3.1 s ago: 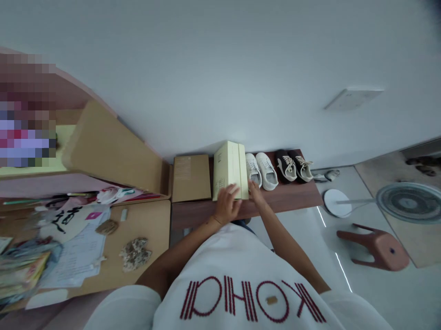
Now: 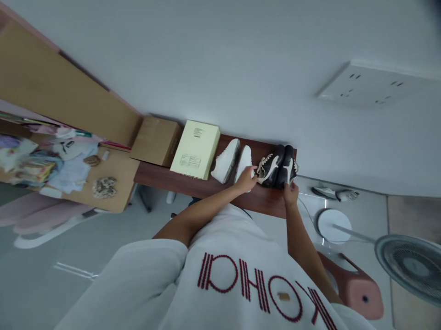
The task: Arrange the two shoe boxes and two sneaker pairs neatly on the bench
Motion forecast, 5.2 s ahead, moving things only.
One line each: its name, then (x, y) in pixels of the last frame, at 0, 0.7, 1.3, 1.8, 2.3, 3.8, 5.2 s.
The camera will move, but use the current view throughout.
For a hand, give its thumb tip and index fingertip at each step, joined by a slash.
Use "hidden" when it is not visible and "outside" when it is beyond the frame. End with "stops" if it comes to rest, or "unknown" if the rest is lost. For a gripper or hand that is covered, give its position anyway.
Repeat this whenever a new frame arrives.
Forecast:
brown cardboard shoe box: (156, 140) (156, 140) (156, 140) (158, 144) (161, 144) (151, 147) (148, 146)
left hand: (254, 178)/(256, 169) (234, 181)/(225, 169) (132, 152)/(128, 148) (143, 155)/(144, 150) (142, 153)/(145, 150) (128, 152)/(137, 153) unknown
right hand: (286, 183)/(290, 182) (245, 184)/(249, 186) (162, 172)/(168, 166) (167, 162)/(176, 156) (165, 159)/(180, 156) (163, 156)/(175, 155) (142, 160)/(165, 151)

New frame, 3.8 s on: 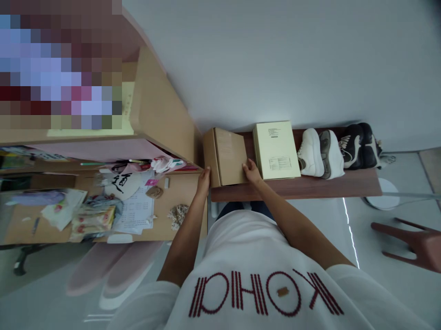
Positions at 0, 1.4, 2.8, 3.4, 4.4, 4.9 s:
brown cardboard shoe box: (225, 158) (239, 154) (229, 155) stops

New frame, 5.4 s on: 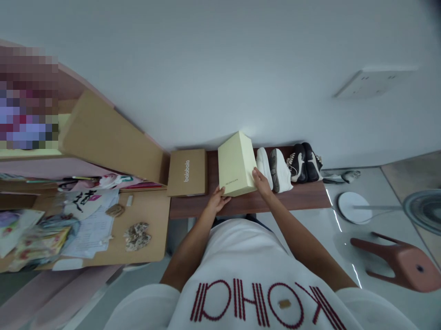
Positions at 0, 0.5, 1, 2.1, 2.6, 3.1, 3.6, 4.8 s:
pale yellow shoe box: (237, 164) (228, 170) (227, 170) stops
white sneaker: (264, 167) (264, 167) (264, 167) (260, 169) (259, 167) (252, 165) stops
white sneaker: (281, 171) (281, 171) (281, 171) (278, 170) (278, 167) (269, 163) stops
left hand: (225, 187)/(224, 185) (218, 191)/(212, 184) unknown
right hand: (252, 173)/(254, 169) (244, 184)/(242, 181) (241, 184)/(239, 182) (280, 190)/(281, 186) (279, 184)/(282, 182) (270, 181)/(271, 181) (267, 184)/(267, 184) (307, 181)/(311, 177)

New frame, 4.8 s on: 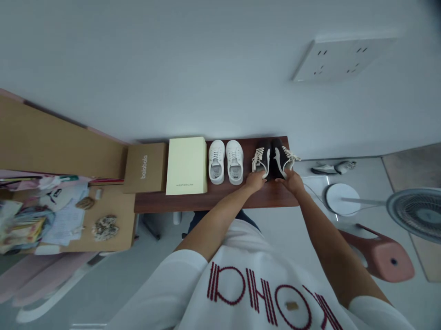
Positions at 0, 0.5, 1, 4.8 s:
left hand: (265, 182)/(264, 177) (270, 176)/(271, 173) (270, 173)/(269, 174) (177, 189)/(174, 188)
right hand: (276, 179)/(282, 175) (282, 178)/(285, 175) (278, 178)/(281, 176) (292, 171)/(293, 170)

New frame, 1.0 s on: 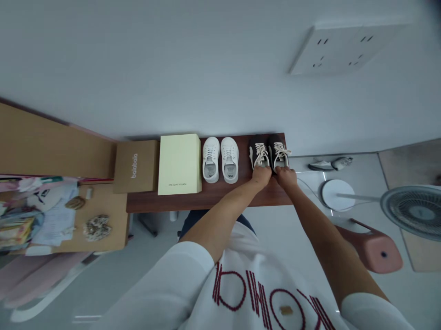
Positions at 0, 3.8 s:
left hand: (266, 172)/(266, 172) (170, 188)/(168, 187)
right hand: (275, 177)/(278, 174) (289, 170)/(290, 169)

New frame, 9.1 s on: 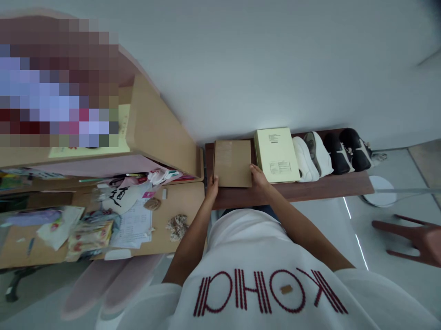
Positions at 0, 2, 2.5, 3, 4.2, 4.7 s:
brown cardboard shoe box: (232, 164) (233, 163) (232, 163) (225, 162) (224, 161) (234, 157)
right hand: (250, 167)/(248, 166) (244, 170)/(256, 164) (240, 170)/(246, 167) (238, 169)/(243, 165) (230, 174)/(232, 166) (250, 170)/(252, 161)

